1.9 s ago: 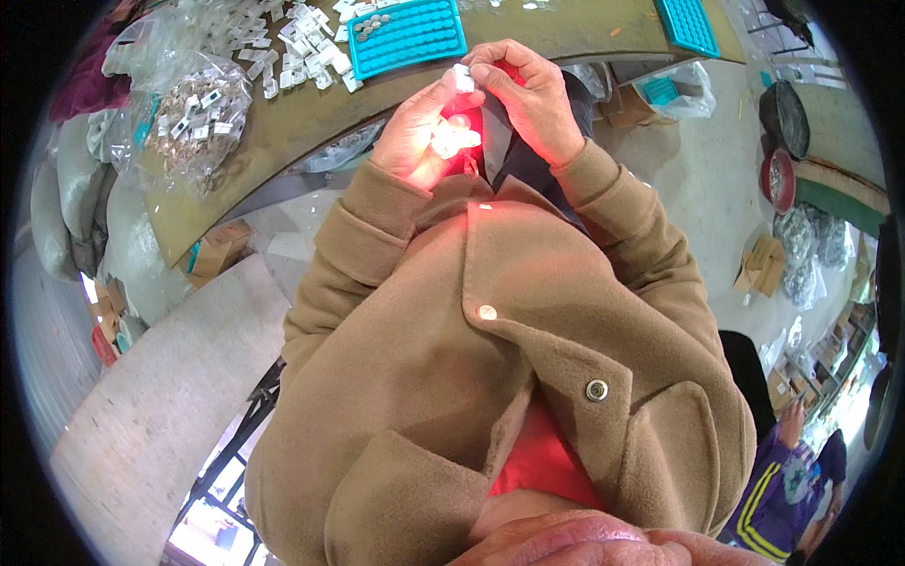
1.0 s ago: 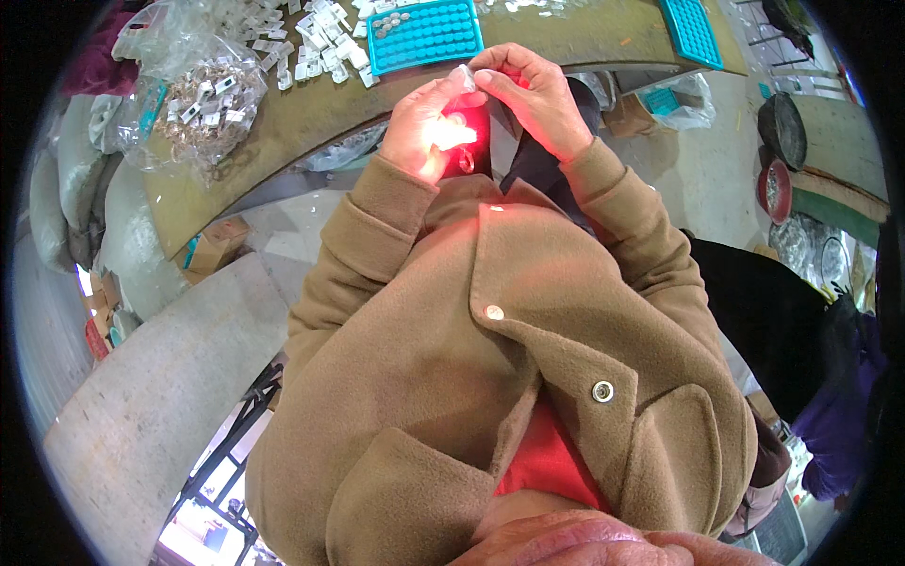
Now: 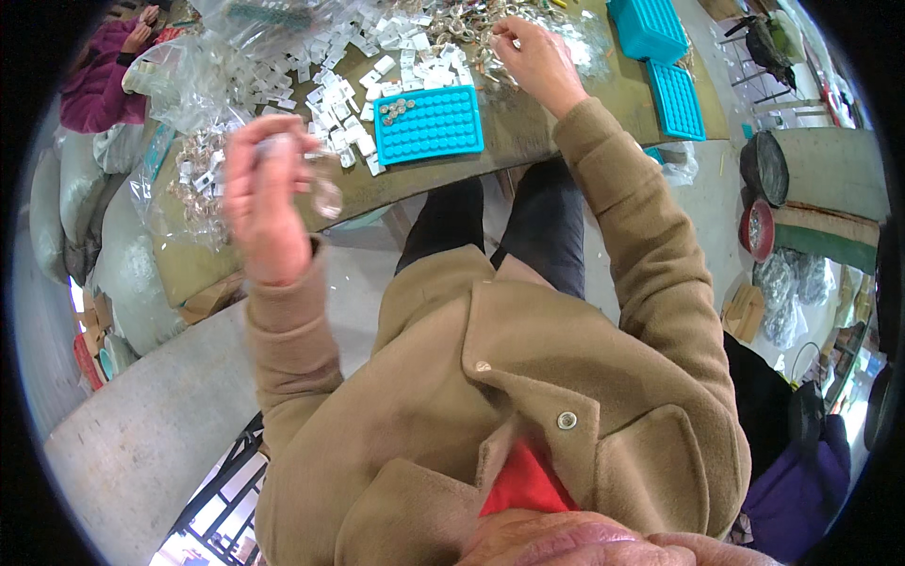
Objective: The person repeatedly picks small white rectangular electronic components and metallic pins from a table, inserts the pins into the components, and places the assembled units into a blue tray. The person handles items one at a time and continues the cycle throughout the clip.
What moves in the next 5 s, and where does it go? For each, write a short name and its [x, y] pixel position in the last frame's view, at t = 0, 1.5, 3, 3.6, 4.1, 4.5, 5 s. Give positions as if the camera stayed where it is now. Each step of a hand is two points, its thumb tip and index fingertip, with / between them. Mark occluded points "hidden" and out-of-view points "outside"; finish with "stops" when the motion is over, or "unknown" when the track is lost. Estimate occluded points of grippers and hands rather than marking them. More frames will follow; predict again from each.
coiled LED wire with small circuit board: hidden [457, 168] [454, 214] [424, 219] [427, 226] [435, 228] [452, 230]
white hinged battery case: hidden hidden hidden [361, 151] [401, 150] [412, 154] [411, 161]
left hand: [281, 146]/[292, 126] [428, 138]/[442, 141] [352, 153]/[339, 155] [363, 164]/[356, 146] [395, 172]/[392, 147] [404, 177]/[401, 147] [411, 175]/[411, 164]
right hand: [492, 44]/[498, 36] [470, 131]/[460, 110] [445, 177]/[448, 174] [411, 164]/[412, 165] [424, 168]/[421, 171] [426, 180]/[423, 177] [427, 186]/[425, 181]

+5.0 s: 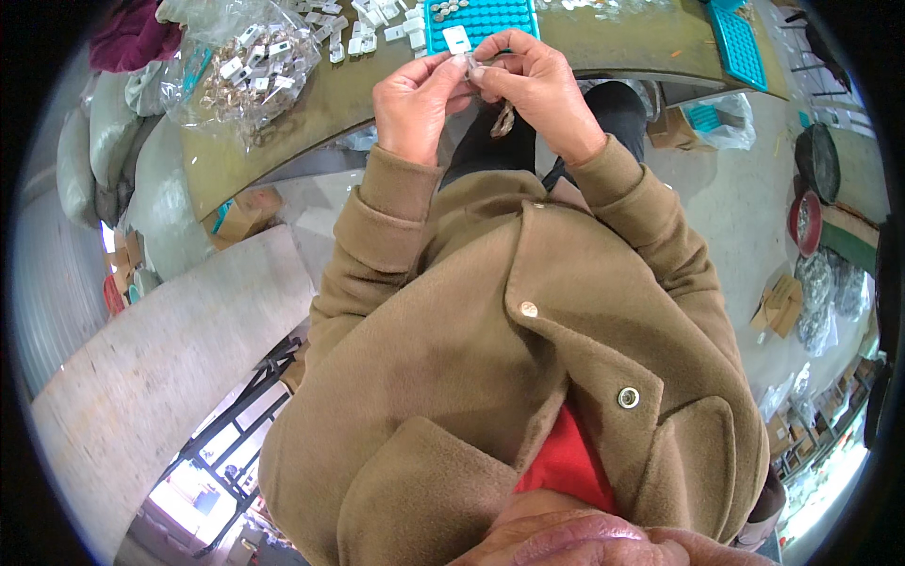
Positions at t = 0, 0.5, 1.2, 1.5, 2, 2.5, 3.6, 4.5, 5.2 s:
coiled LED wire with small circuit board: [502, 122] [493, 117] [474, 87] [478, 92] [466, 83] [467, 83] [462, 78] hidden [504, 110]
white hinged battery case: [461, 48] [440, 56] [436, 61] [441, 58] [433, 38] [448, 34] [433, 38] [476, 46] [491, 66]
left hand: [461, 60]/[461, 55] [425, 60]/[436, 54] [429, 67]/[439, 63] [441, 67]/[449, 62] [426, 49]/[437, 44] [442, 44]/[453, 38] [428, 45]/[441, 43] [467, 65]/[472, 49] [464, 70]/[483, 68]
right hand: [477, 70]/[475, 68] [484, 75]/[482, 69] [484, 9]/[483, 5] [468, 1]/outside [465, 3]/outside [454, 39]/[461, 27] [460, 14]/[458, 2] [477, 52]/[488, 36] [491, 46]/[470, 53]

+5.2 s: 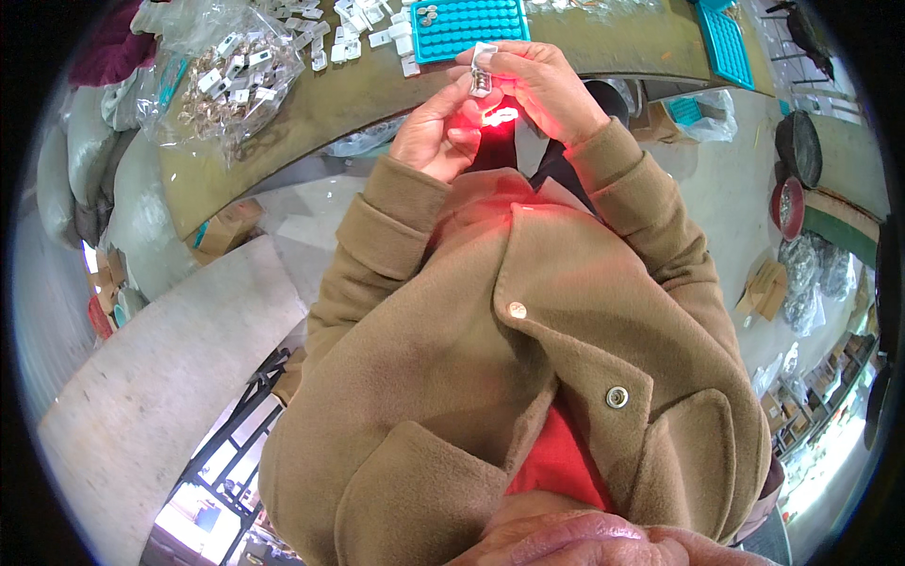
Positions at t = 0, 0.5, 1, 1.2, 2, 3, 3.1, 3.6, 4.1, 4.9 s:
coiled LED wire with small circuit board: [496, 117] [508, 126] [524, 115] [511, 130] [517, 153] [502, 125] [494, 124] [493, 124] [476, 119] [445, 100]
white hinged battery case: [482, 72] [492, 87] [520, 89] [513, 85] [510, 97] [490, 79] [486, 79] [486, 78] [473, 73] [429, 52]
left hand: [455, 77]/[474, 74] [467, 78]/[490, 86] [512, 86]/[527, 83] [505, 79]/[524, 85] [496, 89]/[523, 100] [470, 77]/[492, 78] [465, 76]/[488, 77] [471, 74]/[490, 78] [454, 69]/[476, 75] [422, 31]/[452, 37]
right hand: [484, 52]/[461, 60] [497, 94]/[485, 69] [561, 45]/[567, 17] [558, 53]/[568, 27] [579, 79]/[575, 70] [528, 68]/[512, 56] [518, 78]/[500, 58] [505, 75]/[503, 67] [493, 63]/[488, 60] outside

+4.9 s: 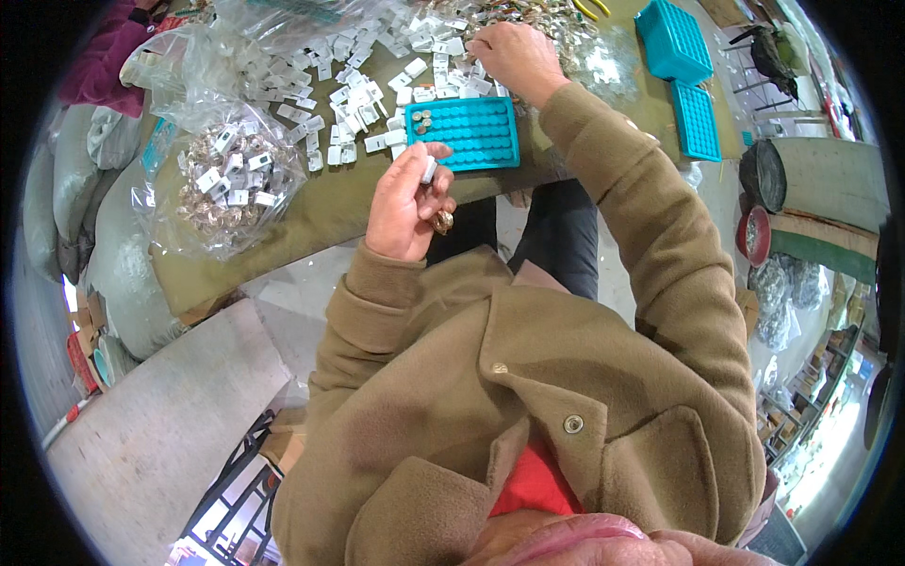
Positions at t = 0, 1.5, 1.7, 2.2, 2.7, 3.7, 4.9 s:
coiled LED wire with small circuit board: [443, 221] hidden [423, 203] [454, 208] hidden hidden hidden
white hinged battery case: [427, 170] hidden hidden hidden hidden hidden [390, 225]
coiled LED wire with small circuit board: hidden [419, 158] [438, 139] [463, 196] [478, 170] [463, 219] [446, 240]
white hinged battery case: hidden hidden hidden hidden [389, 144] [391, 137] [386, 193]
left hand: [421, 148]/[448, 154] [415, 137]/[415, 139] [425, 146]/[431, 148] [456, 159]/[453, 157] [472, 181]/[466, 179] [402, 137]/[380, 127] [380, 198]/[389, 181]
right hand: [475, 44]/[480, 47] [425, 140]/[420, 119] [454, 137]/[437, 111] [483, 148]/[483, 138] [485, 170]/[484, 166] [463, 176]/[469, 174] [410, 196]/[408, 196]

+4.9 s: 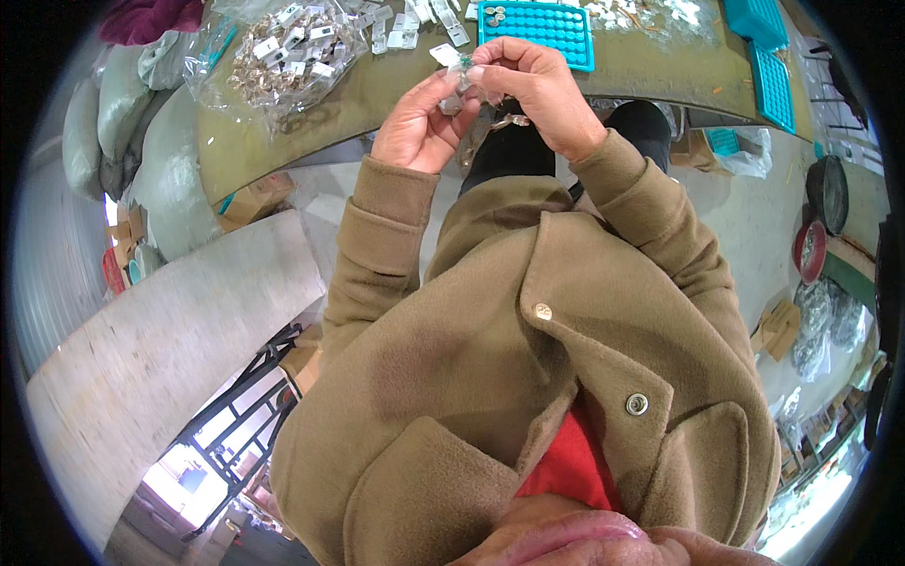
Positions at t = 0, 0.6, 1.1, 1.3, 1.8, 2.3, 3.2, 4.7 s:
coiled LED wire with small circuit board: hidden hidden hidden hidden hidden hidden [463, 151] [465, 127]
coiled LED wire with small circuit board: [509, 120] [532, 132] [522, 130] [534, 130] [524, 108] [512, 86] [514, 102] [498, 102]
white hinged battery case: [451, 61] [489, 56] [504, 53] [506, 56] [495, 64] [480, 65] [471, 66] [472, 49]
left hand: [443, 73]/[455, 62] [477, 73]/[475, 51] [494, 81]/[486, 52] [498, 80]/[493, 60] [486, 67]/[489, 63] [462, 64]/[468, 60] [468, 85]/[474, 79] [471, 65]/[478, 55]
right hand: [475, 70]/[474, 70] [514, 68]/[512, 73] [505, 77]/[506, 77] [507, 81]/[510, 82] [506, 89]/[510, 71] [512, 77]/[520, 73] [518, 16]/[518, 11] [486, 51]/[489, 46]

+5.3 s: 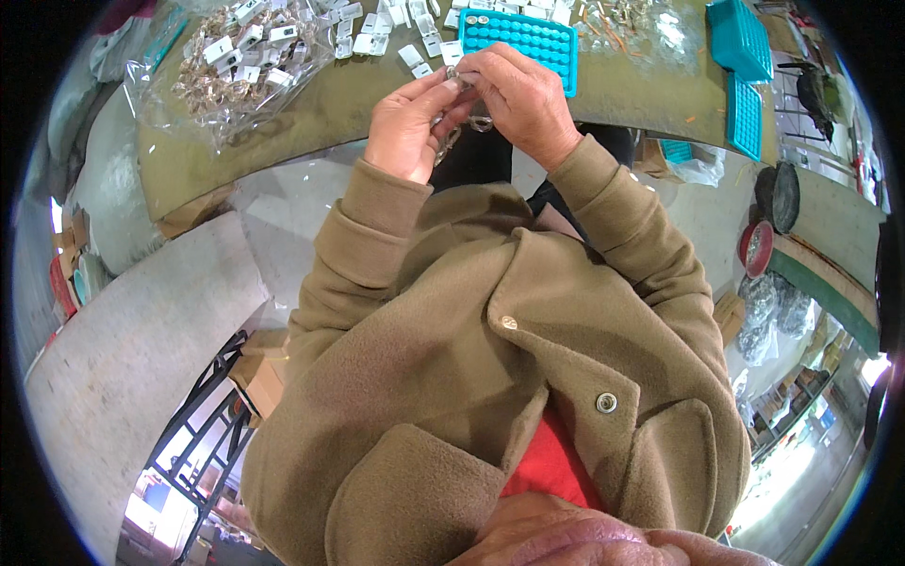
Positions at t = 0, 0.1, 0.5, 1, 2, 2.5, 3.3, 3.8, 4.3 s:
coiled LED wire with small circuit board: [445, 144] [445, 144] [442, 142] [454, 146] [461, 154] stops
white hinged battery case: [454, 65] [453, 61] [459, 67] [450, 72] [465, 73] [467, 77] [468, 82] [479, 80] [480, 77]
silver button battery: [484, 20] [484, 20] [484, 20] [479, 40] [469, 83] hidden hidden hidden hidden
left hand: [450, 82]/[457, 70] [452, 81]/[457, 67] [449, 74]/[456, 73] [428, 70]/[451, 73] [452, 82]/[464, 78] [458, 88]/[469, 79] [454, 87]/[465, 88] [475, 95]/[479, 84] [479, 96]/[478, 79]
right hand: [472, 75]/[468, 69] [475, 74]/[470, 69] [497, 31]/[492, 30] [491, 20]/[492, 12] [485, 78]/[480, 73] [485, 86]/[479, 77] [499, 80]/[482, 68] [496, 82]/[491, 64] [497, 90]/[491, 84]

